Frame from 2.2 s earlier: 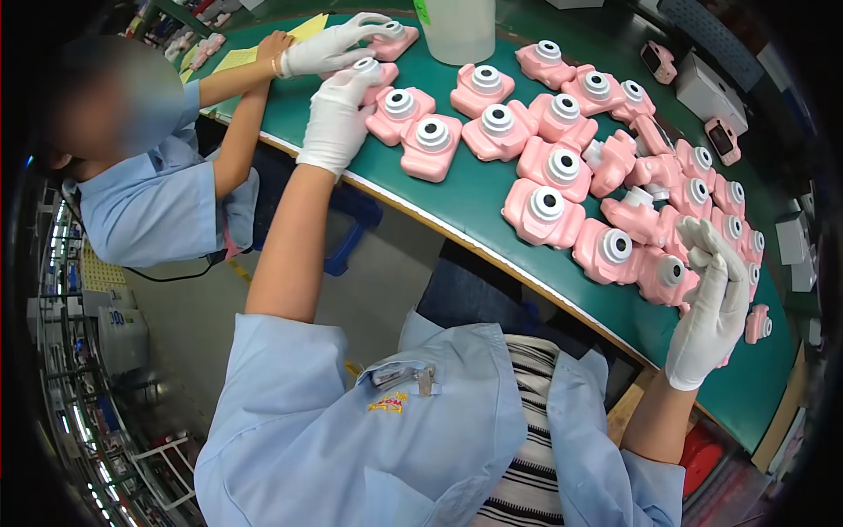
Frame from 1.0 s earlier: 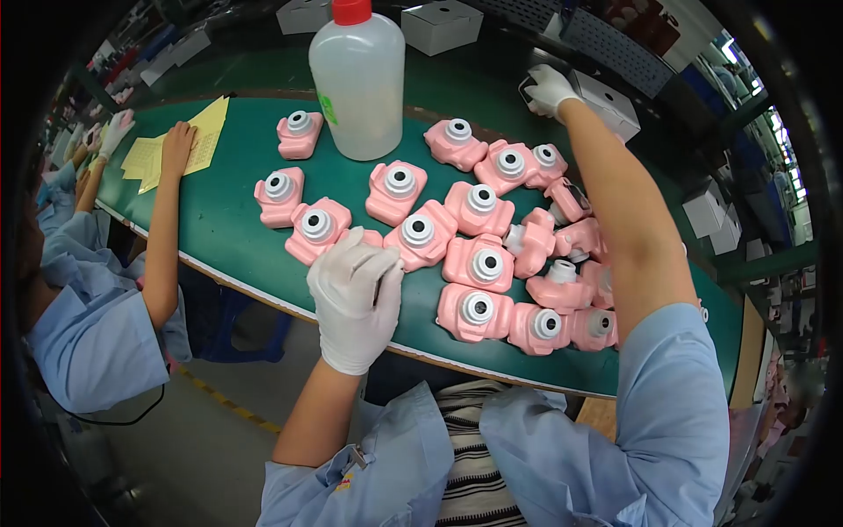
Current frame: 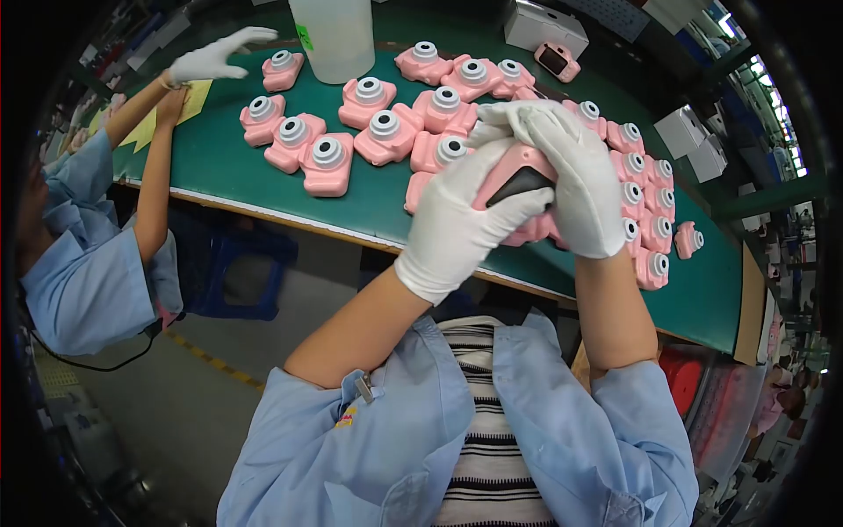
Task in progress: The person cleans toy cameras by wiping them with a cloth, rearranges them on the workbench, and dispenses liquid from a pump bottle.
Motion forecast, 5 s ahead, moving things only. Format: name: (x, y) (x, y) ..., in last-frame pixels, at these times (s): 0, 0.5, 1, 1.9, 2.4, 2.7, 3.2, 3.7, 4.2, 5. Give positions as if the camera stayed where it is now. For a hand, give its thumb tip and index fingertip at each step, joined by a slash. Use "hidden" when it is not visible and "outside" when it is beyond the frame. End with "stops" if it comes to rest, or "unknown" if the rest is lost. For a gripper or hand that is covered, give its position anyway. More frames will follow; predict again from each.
white wiping cloth: (507, 121) (577, 118) (613, 138) (522, 31) (520, 165) (505, 135) (507, 178) (537, 154) (550, 222) (544, 222)
pink toy camera: (515, 184) (403, 118) (227, 105) (223, 66) (223, 66) hidden hidden hidden hidden hidden
pink toy camera: (557, 61) (557, 61) (557, 61) (501, 21) (458, 119) (475, 139) (500, 171) (522, 201) (227, 150) (252, 111)
left hand: (543, 200)/(521, 145) (434, 142)/(420, 111) (233, 112)/(227, 95) (325, 155)/(332, 138) (422, 118)/(470, 111) (520, 190)/(513, 150) (524, 228)/(537, 177) (501, 226)/(476, 194) (243, 149)/(218, 152) (298, 157)/(284, 144)
right hand: (523, 141)/(505, 117) (613, 109)/(583, 95) (635, 128)/(613, 121) (516, 34)/(510, 23) (540, 147)/(511, 109) (492, 165)/(477, 125) (491, 201)/(472, 177) (537, 187)/(536, 149) (549, 219)/(543, 194) (551, 209)/(539, 188)

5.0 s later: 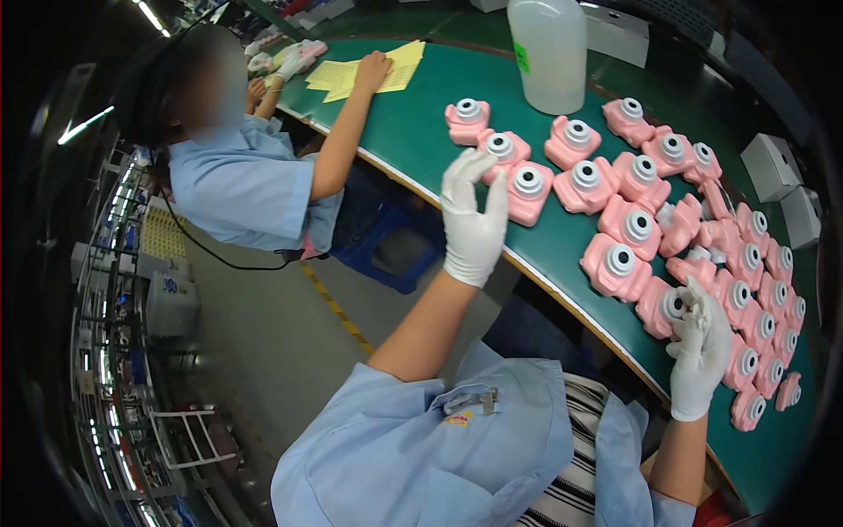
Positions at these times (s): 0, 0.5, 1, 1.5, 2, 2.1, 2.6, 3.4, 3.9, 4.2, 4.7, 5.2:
white wiping cloth: (685, 323) (633, 322) (640, 317) stops
pink toy camera: (527, 191) (527, 191) (527, 191) (527, 191) (527, 191) (527, 191) (527, 191) (529, 177) (515, 159) (445, 98) (447, 91) (447, 91)
pink toy camera: (586, 184) (586, 184) (586, 184) (586, 184) (586, 184) (586, 184) (586, 184) (586, 184) (586, 184) (586, 184) (586, 184) (551, 150)
pink toy camera: (572, 141) (572, 141) (572, 141) (572, 141) (572, 141) (572, 141) (572, 141) (572, 141) (572, 141) (572, 141) (572, 141) (557, 123)
left hand: (500, 178)/(491, 161) (539, 193)/(532, 176) (545, 196)/(548, 178) (547, 196)/(547, 178) (541, 197)/(543, 177) (540, 198)/(542, 177) (538, 199)/(542, 179) (527, 183)/(524, 161) (531, 170)/(497, 114) (450, 104)/(432, 86) (612, 199)/(612, 157) (568, 167)/(560, 133)
right hand: (695, 314)/(692, 289) (635, 322)/(628, 292) (637, 316)/(636, 289) (636, 317)/(636, 286) (636, 317)/(636, 287) (636, 317)/(636, 287) (638, 319)/(635, 287) (636, 318)/(636, 292) stops

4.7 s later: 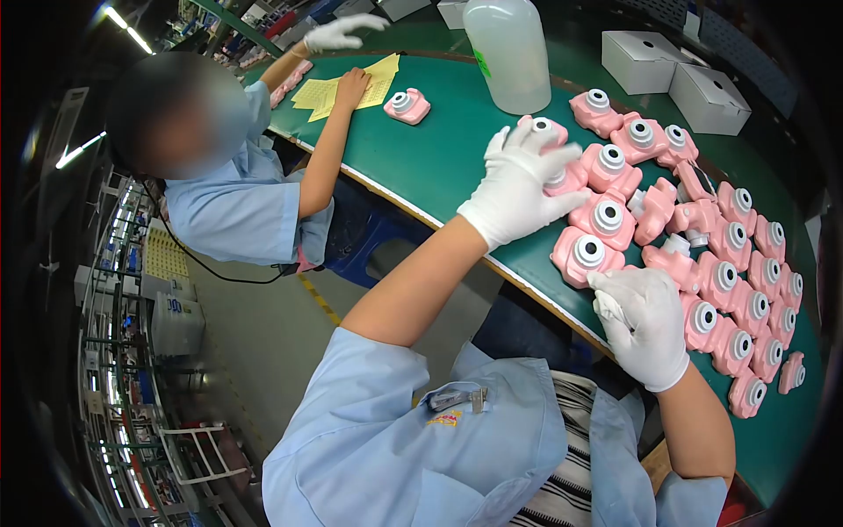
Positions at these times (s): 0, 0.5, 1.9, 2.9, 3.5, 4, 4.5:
white wiping cloth: (609, 306) (608, 306) (608, 308) (610, 305) (614, 305) (633, 310) (774, 211)
pink toy camera: (564, 178) (515, 150) (384, 123) stops
pink toy camera: (541, 133) (521, 123) (444, 124) (418, 119) (418, 119) (418, 119) hidden
left hand: (576, 191)/(573, 149) (533, 165)/(522, 133) (467, 135)/(459, 118) (610, 248)/(609, 213) (612, 259)/(610, 224) (613, 268)/(617, 231) (619, 275)/(623, 239)
right hand: (605, 303)/(601, 281) (605, 304)/(603, 284) (604, 306)/(601, 284) (609, 312)/(601, 283) (612, 305)/(606, 285) (649, 301)/(639, 279) (802, 183)/(779, 171)

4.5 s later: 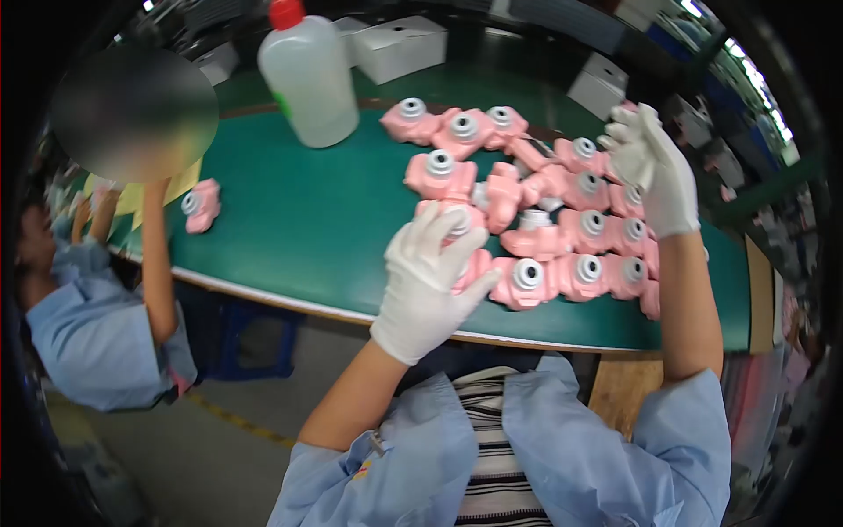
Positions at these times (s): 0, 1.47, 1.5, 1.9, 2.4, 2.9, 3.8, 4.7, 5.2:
white wiping cloth: (627, 148) (576, 149) (572, 151) (534, 200) (540, 245) (526, 250) (526, 258) (513, 268) (622, 235)
pink toy camera: (628, 113) (546, 207) (539, 213) (522, 259) (510, 289) (514, 329) (494, 328) (512, 328) (292, 185)
left hand: (490, 275)/(482, 240) (541, 201)/(529, 159) (529, 200)/(529, 163) (515, 242)/(524, 206) (538, 290)/(491, 214) (549, 351)/(534, 291) (540, 376)/(464, 223) (517, 330)/(528, 290) (300, 197)/(287, 174)
right hand: (653, 112)/(623, 111) (554, 190)/(532, 149) (569, 186)/(540, 150) (516, 245)/(507, 216) (559, 267)/(531, 237) (551, 292)/(525, 256) (555, 317)/(509, 281) (530, 294)/(512, 252) (646, 231)/(622, 217)

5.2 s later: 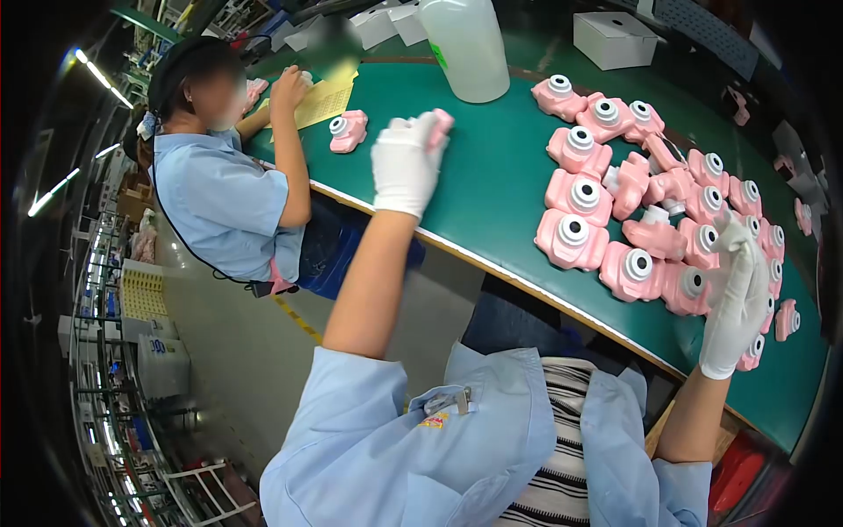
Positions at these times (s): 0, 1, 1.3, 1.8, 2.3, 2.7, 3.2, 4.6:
white wiping cloth: (727, 250) (727, 247) (698, 219) (768, 152) (688, 71) (673, 26) (659, 138) (705, 208)
pink toy camera: (439, 128) (391, 129) stops
pink toy camera: (736, 105) (736, 105) (736, 105) (736, 105) (684, 63) (669, 38) (671, 144) (527, 123)
left hand: (445, 139)/(436, 116) (621, 233)/(626, 201) (614, 232)/(624, 209) (613, 232)/(620, 214) (602, 227)/(614, 210) (565, 150)/(561, 125) (690, 210)/(680, 150) (546, 93)/(504, 61)
right hand: (748, 252)/(730, 233) (745, 236)/(727, 223) (707, 217)/(687, 217) (774, 123)/(758, 121) (685, 54)/(690, 51) (665, 24)/(656, 22) (661, 190)/(653, 145) (724, 195)/(692, 183)

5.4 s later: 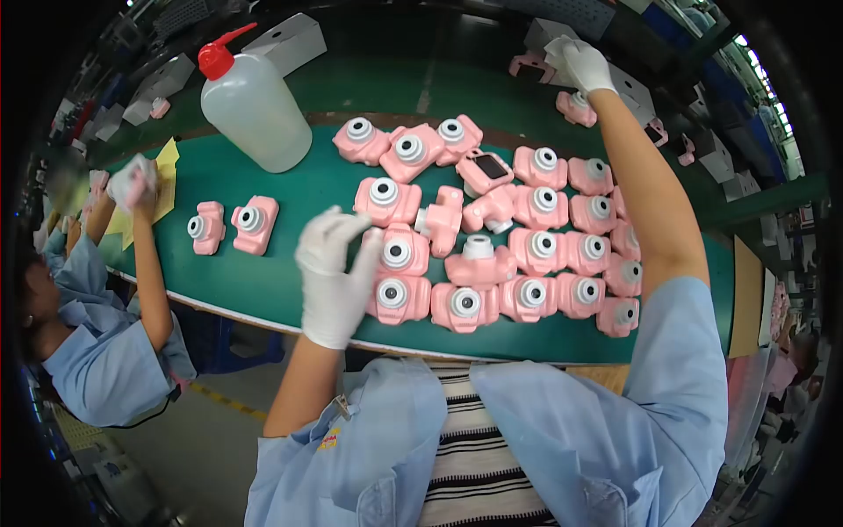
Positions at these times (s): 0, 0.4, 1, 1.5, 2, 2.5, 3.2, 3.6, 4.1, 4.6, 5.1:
white wiping cloth: (561, 59) (519, 59) (503, 147) (444, 241) (492, 213) (548, 141) (511, 79) (473, 262) (506, 275) (515, 249) (533, 252)
pink toy camera: (531, 66) (509, 55) (420, 173) (439, 259) (448, 229) (291, 213) (301, 207) stops
pink toy camera: (576, 108) (576, 108) (576, 108) (576, 108) (576, 108) (576, 108) (502, 57) (418, 200) (500, 320) (515, 335) (500, 330)
left hand: (371, 238)/(364, 219) (349, 223)/(345, 207) (358, 174)/(439, 163) (454, 247)/(462, 215) (449, 270)/(430, 229) (292, 232)/(278, 216) (335, 232)/(322, 210) (412, 186)/(466, 156) (532, 326)/(546, 276) (550, 362)/(540, 286) (427, 271)/(505, 282)
right hand: (562, 42)/(560, 40) (502, 63)/(507, 56) (502, 145)/(497, 119) (443, 273)/(426, 233) (485, 212)/(472, 171) (555, 113)/(533, 114) (490, 68)/(495, 61) (433, 224)/(419, 145) (482, 197)/(469, 195) (531, 250)/(498, 229) (506, 294)/(500, 269)

